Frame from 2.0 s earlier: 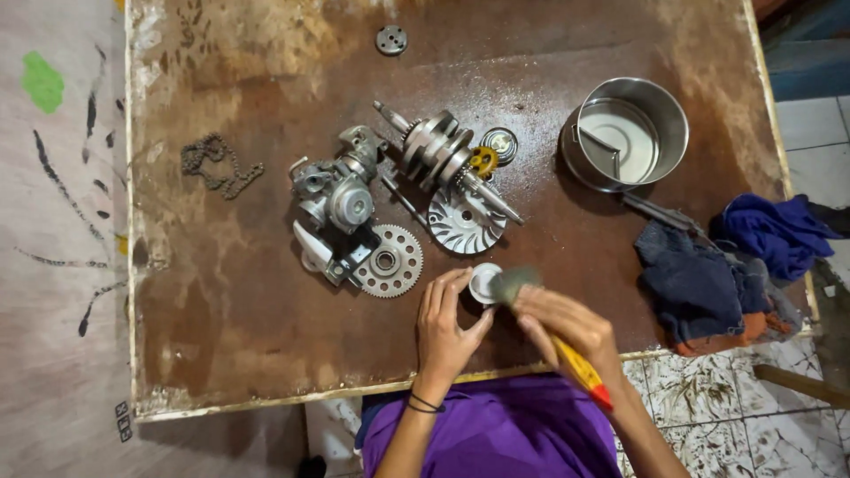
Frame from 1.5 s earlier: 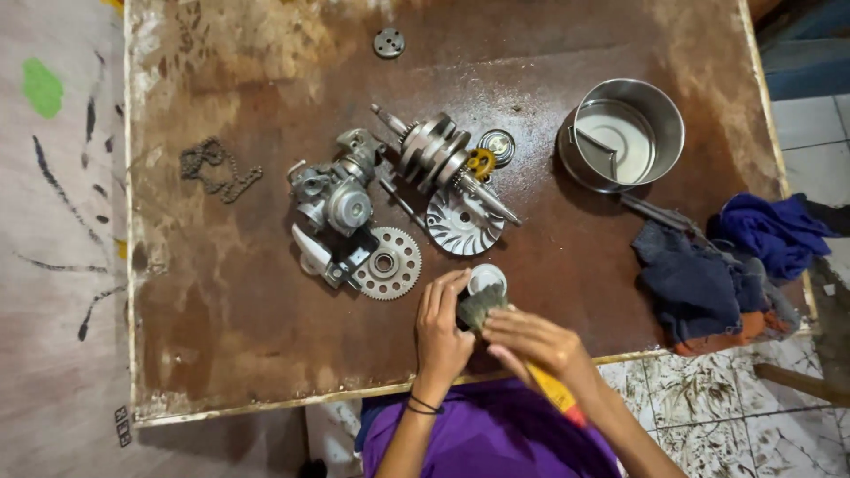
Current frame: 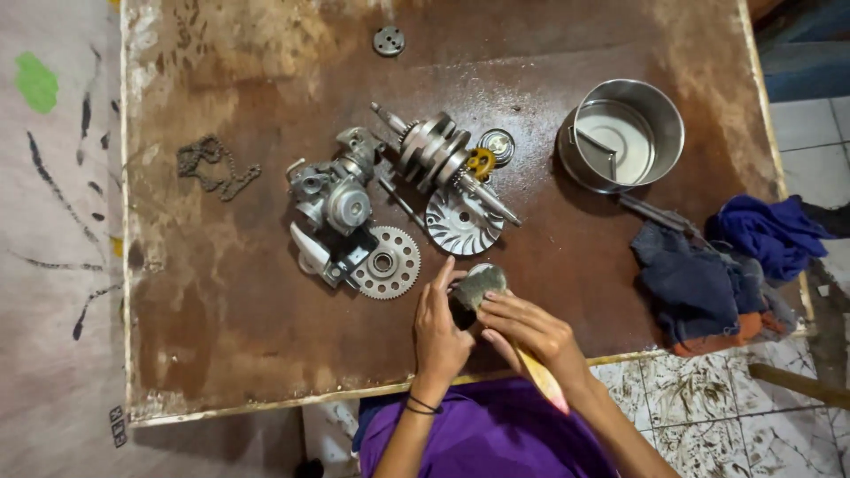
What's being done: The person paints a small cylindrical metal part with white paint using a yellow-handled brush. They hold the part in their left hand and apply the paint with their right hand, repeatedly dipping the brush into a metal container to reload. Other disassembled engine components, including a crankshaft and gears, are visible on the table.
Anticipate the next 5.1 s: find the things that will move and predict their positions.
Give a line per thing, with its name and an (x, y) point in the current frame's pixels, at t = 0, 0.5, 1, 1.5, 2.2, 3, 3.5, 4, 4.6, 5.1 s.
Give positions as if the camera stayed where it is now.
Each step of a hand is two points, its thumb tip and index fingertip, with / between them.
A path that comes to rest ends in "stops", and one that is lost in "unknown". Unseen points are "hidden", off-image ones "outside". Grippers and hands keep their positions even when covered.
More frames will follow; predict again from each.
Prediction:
yellow-handled paintbrush: (518, 347) (532, 339) (538, 335) (518, 362) (541, 349) (535, 358) (528, 358) (517, 353) (518, 344) (499, 368)
small cylindrical metal piston: (482, 285) (478, 288) (475, 288) (476, 290) (473, 292) (465, 298) stops
right hand: (487, 331)/(482, 313) (503, 326)/(496, 309) (505, 315)/(504, 302) (486, 352)/(480, 335) (512, 326)/(507, 312) (504, 344)/(499, 331) (496, 347)/(493, 333) (483, 338)/(477, 323) (485, 328)/(481, 313) (465, 356)/(460, 344)

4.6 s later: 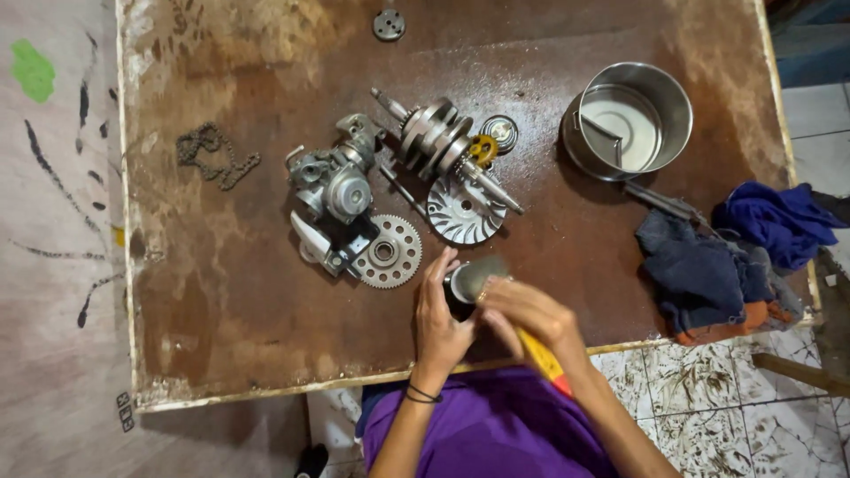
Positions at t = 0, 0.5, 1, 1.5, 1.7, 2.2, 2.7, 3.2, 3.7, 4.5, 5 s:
yellow-handled paintbrush: (519, 332) (500, 356) (514, 329) (509, 346) (507, 349) (519, 329) (513, 332) (510, 342) (510, 333) (516, 326) (504, 341)
right hand: (486, 316)/(482, 300) (466, 343)/(461, 331) (482, 313)/(480, 296) (478, 337)/(471, 322) (473, 335)/(466, 322) (485, 311)/(481, 293) (481, 321)/(476, 304) (479, 335)/(470, 321) (481, 313)/(475, 296) (485, 305)/(482, 289) (474, 330)/(469, 311)

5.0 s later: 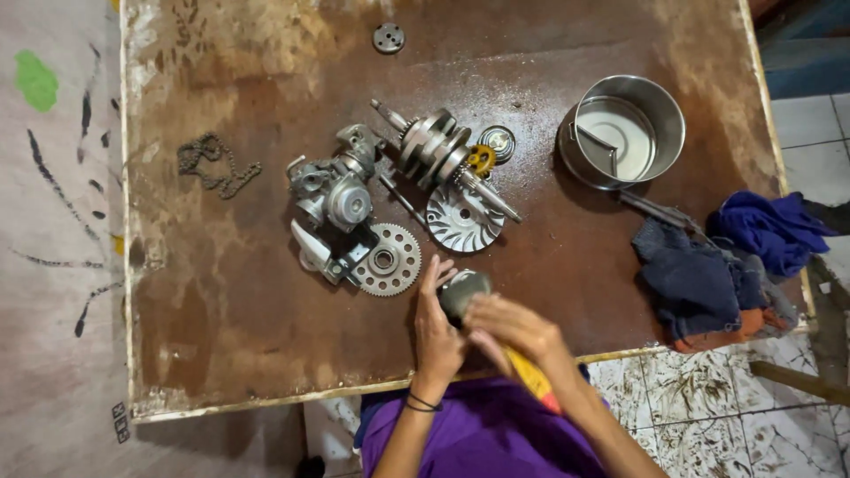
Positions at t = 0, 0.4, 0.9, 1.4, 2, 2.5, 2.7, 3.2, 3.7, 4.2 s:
yellow-handled paintbrush: (505, 348) (515, 332) (503, 341) (503, 349) (510, 344) (517, 333) (503, 348) (511, 363) (524, 343) (527, 353)
left hand: (493, 313)/(433, 259) (493, 310)/(434, 258) (493, 315)/(432, 258) (494, 309)/(432, 259) (490, 306)/(431, 257) (484, 309)/(433, 257) (487, 305)/(432, 258) (480, 302)/(434, 256) (481, 305)/(436, 256) (470, 304)/(441, 257)
right hand: (475, 337)/(469, 319) (486, 311)/(484, 295) (472, 329)/(468, 309) (472, 337)/(466, 322) (480, 328)/(476, 313) (489, 310)/(487, 294) (476, 339)/(469, 327) (480, 351)/(474, 337) (496, 325)/(489, 308) (495, 335)/(491, 322)

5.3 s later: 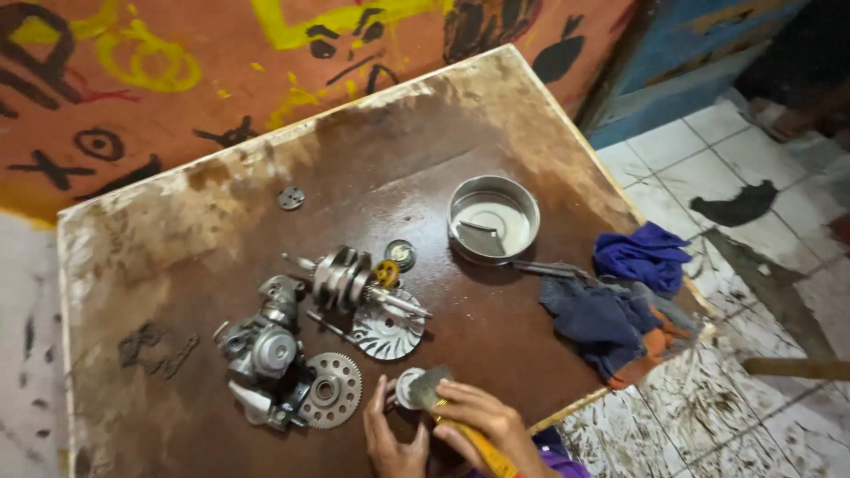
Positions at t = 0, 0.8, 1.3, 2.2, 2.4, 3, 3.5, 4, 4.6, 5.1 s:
yellow-handled paintbrush: (474, 437) (476, 433) (484, 431) (471, 421) (476, 422) (483, 436) (496, 435) (491, 448) (483, 450) (502, 409)
small cylindrical metal piston: (412, 390) (429, 392) stops
left hand: (423, 414)/(380, 379) (446, 407)/(401, 368) (451, 406)/(395, 372) (452, 410)/(389, 372) (451, 411)/(388, 373) (450, 405)/(385, 371) (443, 408)/(388, 368) (447, 404)/(388, 369) (444, 398)/(386, 366) (453, 398)/(415, 367)
right hand: (441, 430)/(439, 407) (446, 439)/(440, 420) (453, 423)/(443, 406) (444, 414)/(438, 399) (443, 420)/(436, 403) (450, 433)/(443, 415) (464, 429)/(456, 410) (462, 434)/(453, 416) (457, 423)/(451, 405) (479, 397)/(492, 362)

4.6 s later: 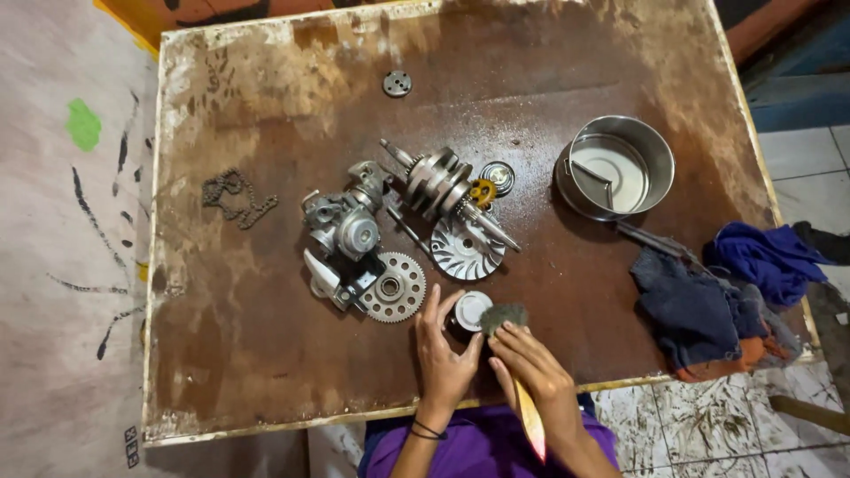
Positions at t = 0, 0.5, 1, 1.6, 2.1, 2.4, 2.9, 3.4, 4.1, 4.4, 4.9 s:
yellow-handled paintbrush: (519, 384) (546, 350) (532, 354) (667, 181) (609, 172) (619, 139) (620, 122) (672, 135) (715, 195) (657, 234) (664, 246)
left hand: (484, 329)/(434, 286) (493, 330)/(461, 293) (488, 337)/(457, 285) stops
right hand: (496, 354)/(494, 336) (524, 334)/(544, 303) (506, 354)/(516, 315) (653, 167)/(680, 143) (593, 161)/(602, 159) (593, 140)/(609, 154) (591, 140)/(621, 151) (645, 121)/(639, 143) (695, 162)/(711, 143) (647, 213)/(659, 184) (661, 229)/(676, 201)

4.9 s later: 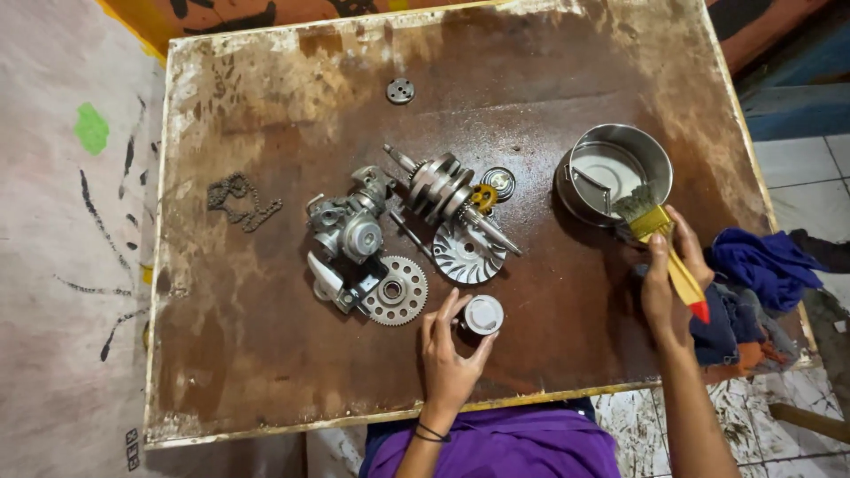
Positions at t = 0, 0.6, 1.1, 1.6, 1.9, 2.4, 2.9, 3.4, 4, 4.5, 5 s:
yellow-handled paintbrush: (663, 252) (650, 270) (540, 327) (531, 325) (536, 318) (552, 311) (559, 318) (567, 322) (554, 350) (540, 327) (535, 327)
right hand: (660, 235)/(674, 207) (638, 249)/(655, 218) (528, 315)/(521, 288) (519, 313)/(503, 297) (527, 306)/(507, 293) (545, 298)/(522, 290) (553, 306)/(531, 295) (564, 307)/(541, 295) (549, 333)/(530, 321) (537, 310)/(526, 292) (529, 313)/(517, 296)

